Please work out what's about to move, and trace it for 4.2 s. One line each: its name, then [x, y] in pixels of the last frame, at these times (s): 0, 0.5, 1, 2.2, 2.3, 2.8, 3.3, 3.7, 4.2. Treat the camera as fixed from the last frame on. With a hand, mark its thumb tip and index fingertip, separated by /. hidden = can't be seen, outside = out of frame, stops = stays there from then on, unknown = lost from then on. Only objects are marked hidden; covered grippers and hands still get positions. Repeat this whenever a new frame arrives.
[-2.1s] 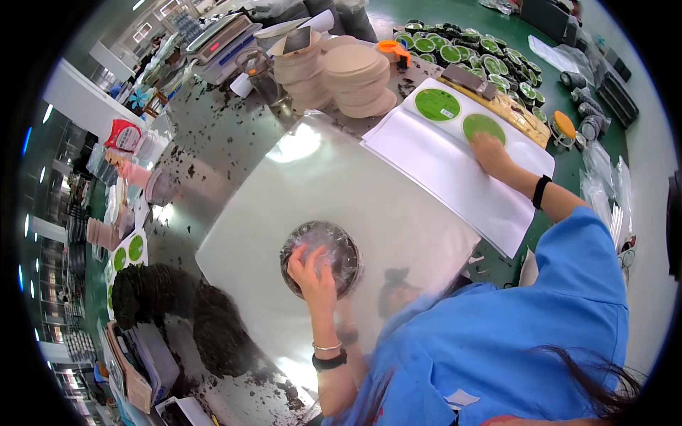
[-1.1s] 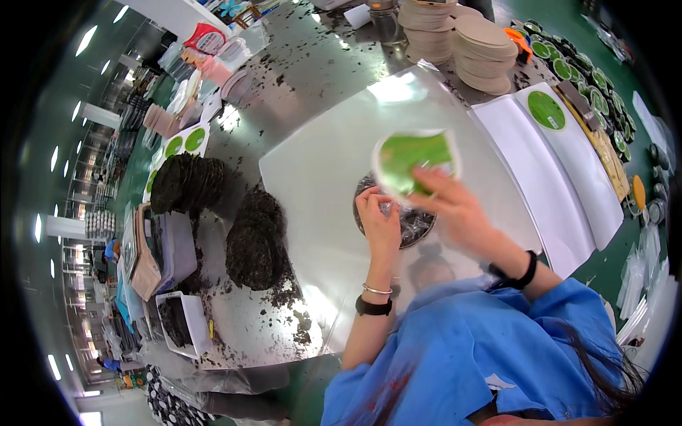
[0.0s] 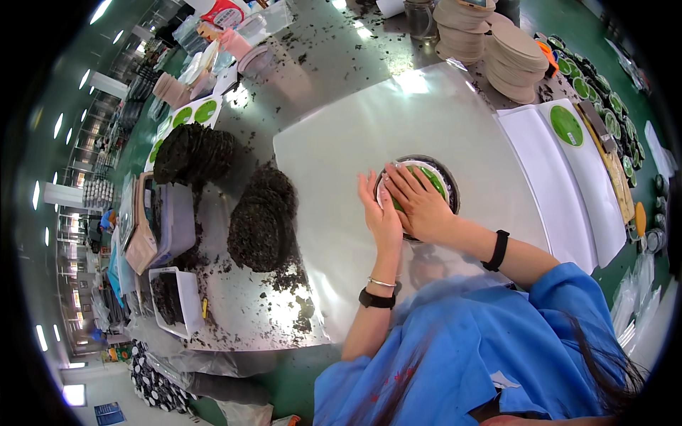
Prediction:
shallow round mold: [419, 200] [419, 200] hidden [427, 217] [396, 199] stops
clear plastic wrapping sheet: hidden hidden hidden [429, 197] [406, 201] stops
round cardboard disc: hidden hidden hidden hidden hidden [517, 40] [505, 36] [437, 66] [366, 203]
torn dried seaweed piece: hidden hidden hidden hidden hidden [259, 234] [252, 235] [252, 234] [378, 193]
left hand: [379, 187]/[364, 172] [369, 188]/[377, 176] [374, 200]/[371, 191] [460, 277]/[463, 251] [476, 307]/[494, 275] [415, 246]/[386, 213] [284, 238]/[258, 233] [265, 243]/[256, 230] [406, 239]/[396, 209]
right hand: [394, 210]/[387, 177] [432, 176]/[436, 153] [451, 171]/[448, 156] [478, 172]/[464, 156] [482, 223]/[469, 212] [511, 62]/[514, 43] [519, 58]/[520, 49] [474, 90]/[470, 85] [428, 193]/[446, 191]

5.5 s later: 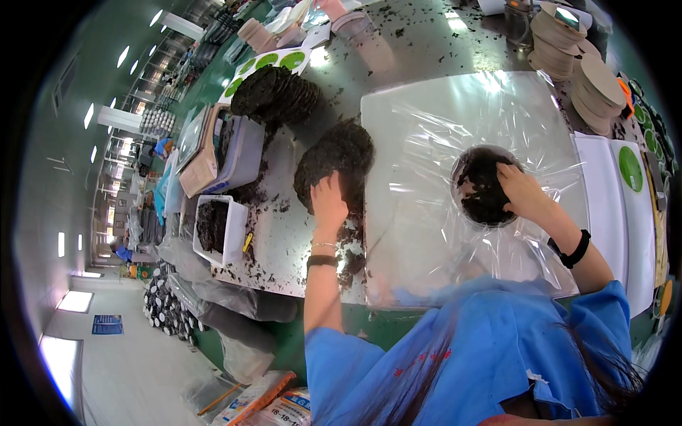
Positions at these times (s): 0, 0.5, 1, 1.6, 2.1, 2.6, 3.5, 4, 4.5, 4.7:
clear plastic wrapping sheet: [476, 192] [476, 192] [476, 192] [476, 192] [476, 192] [479, 190] [492, 162] [491, 166] [495, 186] [493, 197]
round dried seaweed cake: [328, 178] [469, 158] [492, 185] [485, 183] [482, 185] [486, 185] [490, 190] stops
left hand: [336, 198]/[334, 173] [423, 165]/[422, 153] [509, 209]/[495, 151] [499, 219]/[511, 178] [487, 219]/[503, 183] [417, 224]/[391, 210] [507, 190]/[497, 164] [495, 191]/[503, 159] [496, 181]/[494, 170] [486, 187]/[491, 185]
right hand: [508, 210]/[501, 175] [524, 167]/[525, 139] [502, 204]/[504, 192] [514, 218]/[513, 204] [508, 218]/[510, 207] [507, 263]/[521, 224] [491, 211]/[497, 216] [523, 175]/[529, 149] [493, 207]/[502, 194] [496, 211]/[515, 178]

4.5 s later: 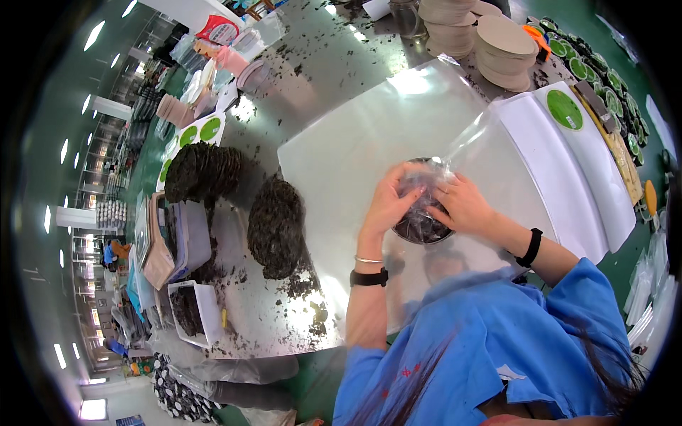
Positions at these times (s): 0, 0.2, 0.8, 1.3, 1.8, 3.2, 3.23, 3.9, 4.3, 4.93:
round green label: [565, 110] [565, 110] [565, 110] [565, 110] [566, 111] [529, 102] [509, 109] [420, 191] [421, 196] [428, 202]
clear plastic wrapping sheet: [430, 189] [431, 199] [423, 199] [425, 198] [424, 200] [429, 198] [427, 199] stops
white label backing sheet: [594, 160] [594, 160] [594, 160] [594, 160] [594, 160] [557, 176] [548, 180] [592, 153] stops
left hand: [423, 189]/[417, 179] [418, 196]/[421, 192] [424, 193]/[420, 177] [431, 199]/[431, 179] [425, 200]/[426, 189] [431, 197]/[423, 194] [430, 197]/[422, 195] [432, 192]/[411, 170] [391, 199]/[380, 185] [381, 192]/[388, 182]
right hand: [432, 212]/[437, 196] [433, 218]/[440, 179] [429, 200]/[428, 189] [446, 181]/[443, 155] [556, 125]/[554, 116] [534, 144]/[524, 129] [526, 153]/[513, 137] [421, 194]/[408, 168] [410, 216]/[397, 186] [434, 191]/[438, 158]

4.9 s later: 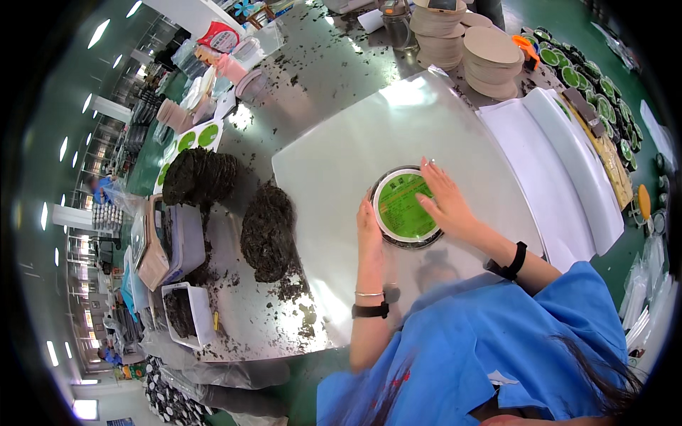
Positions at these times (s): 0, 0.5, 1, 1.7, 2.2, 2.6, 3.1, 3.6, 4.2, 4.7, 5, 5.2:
round green label: [409, 206] [424, 209] [576, 73] hidden hidden hidden hidden hidden hidden hidden hidden hidden
shallow round mold: [410, 209] [410, 209] [410, 209] [412, 216] [391, 202] stops
clear plastic wrapping sheet: [410, 208] [407, 210] [571, 76] hidden hidden hidden hidden hidden hidden hidden hidden hidden
round dried seaweed cake: [410, 208] [407, 210] [571, 76] hidden hidden hidden hidden hidden hidden hidden hidden hidden
clear plastic wrapping sheet: hidden hidden [411, 192] [404, 196] [399, 203] stops
round cardboard disc: hidden hidden hidden hidden [490, 40] [490, 40] [441, 54] [362, 218] [385, 215] [385, 215] hidden hidden
torn dried seaweed piece: hidden hidden hidden hidden [257, 238] [257, 238] [258, 246] [271, 231] [340, 197] [373, 213] [376, 213] [372, 224]
left hand: [368, 197]/[375, 188] [369, 214]/[379, 205] [369, 212]/[355, 205] [433, 249]/[420, 244] [461, 283]/[465, 245] [415, 261]/[391, 227] [286, 241]/[265, 235] [265, 238]/[241, 243] [354, 206]/[330, 189] [391, 225]/[377, 197] [395, 216]/[388, 184] [391, 203]/[390, 187]
right hand: [419, 196]/[423, 165] [425, 195]/[423, 162] [570, 103]/[559, 96] [493, 263]/[481, 251] [457, 221]/[438, 213] [480, 136]/[471, 117] [479, 59]/[477, 57] [418, 212]/[410, 204] [428, 186]/[420, 167] [409, 205]/[398, 180] [396, 211]/[381, 190] [399, 211]/[383, 191]

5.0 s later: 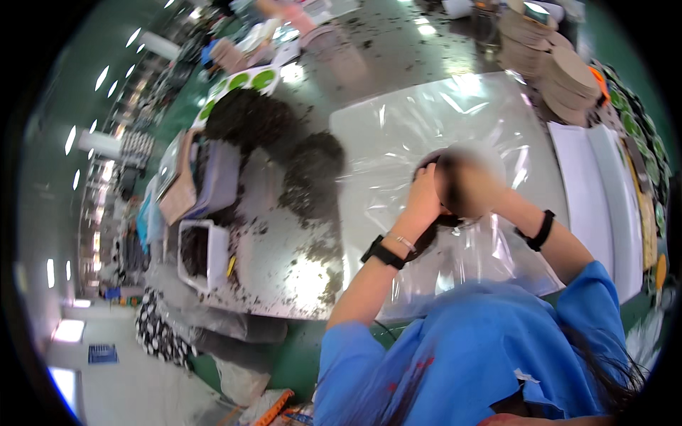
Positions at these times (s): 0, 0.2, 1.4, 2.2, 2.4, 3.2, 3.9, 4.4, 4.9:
clear plastic wrapping sheet: [445, 194] [445, 194] [445, 194] [445, 194] [445, 194] [445, 194] [438, 192] [457, 169] [473, 181]
torn dried seaweed piece: [440, 197] [434, 206] [474, 196] hidden hidden hidden hidden hidden hidden
round dried seaweed cake: [310, 183] [310, 183] [361, 122] [471, 193] [469, 195] [464, 194] [466, 191] [472, 196] [471, 201]
left hand: [445, 205]/[446, 172] [446, 191]/[449, 175] [353, 166]/[338, 153] [457, 203]/[431, 168] [485, 229]/[493, 174] [475, 227]/[485, 190] [480, 320]/[492, 295] [460, 191]/[417, 161] [470, 196]/[473, 168]
right hand: [449, 201]/[439, 175] [451, 201]/[440, 177] [491, 217]/[486, 209] [513, 224]/[498, 211] [509, 225]/[499, 210] [490, 232]/[492, 221] [466, 235]/[468, 212] [463, 224]/[476, 224] [499, 207]/[511, 182]

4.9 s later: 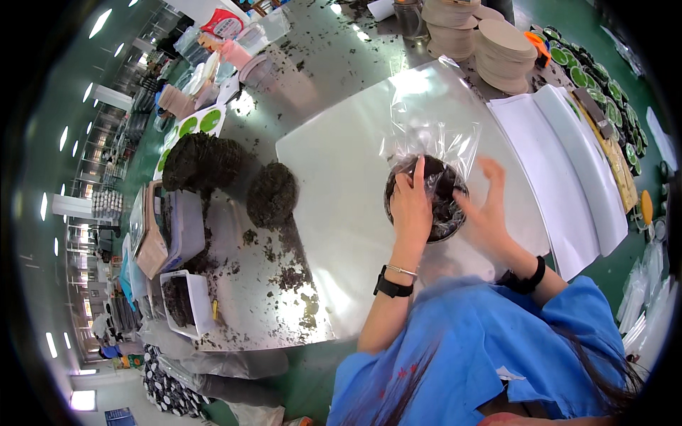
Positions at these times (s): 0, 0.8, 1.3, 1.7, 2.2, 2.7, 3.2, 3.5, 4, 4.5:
round green label: hidden hidden hidden hidden [611, 212] [607, 214] [607, 212] [646, 212] [447, 168] [426, 194]
clear plastic wrapping sheet: [428, 176] [431, 208] [425, 199] [426, 198] [420, 200] [413, 198] [412, 197] [412, 196] [425, 203] [426, 200]
round dried seaweed cake: [426, 197] [425, 199] [425, 199] [424, 198] [419, 200] [413, 198] [413, 197] [412, 196] [425, 203] [426, 200]
white label backing sheet: [583, 157] [583, 157] [583, 157] [583, 157] [577, 159] [554, 178] stops
left hand: [424, 193]/[419, 164] [418, 195]/[423, 192] [419, 194]/[417, 177] [421, 204]/[432, 184] [421, 197]/[423, 184] [414, 197]/[415, 184] [416, 193]/[415, 183] [417, 194]/[417, 181] [429, 198]/[417, 185] [434, 192]/[414, 169]
right hand: [453, 197]/[459, 169] [433, 210]/[437, 192] [421, 199]/[423, 193] [511, 189]/[514, 164] [594, 231]/[598, 216] [592, 232]/[594, 228] [594, 227]/[596, 224] [659, 230]/[655, 225] [468, 209]/[446, 198] [424, 189]/[412, 163]

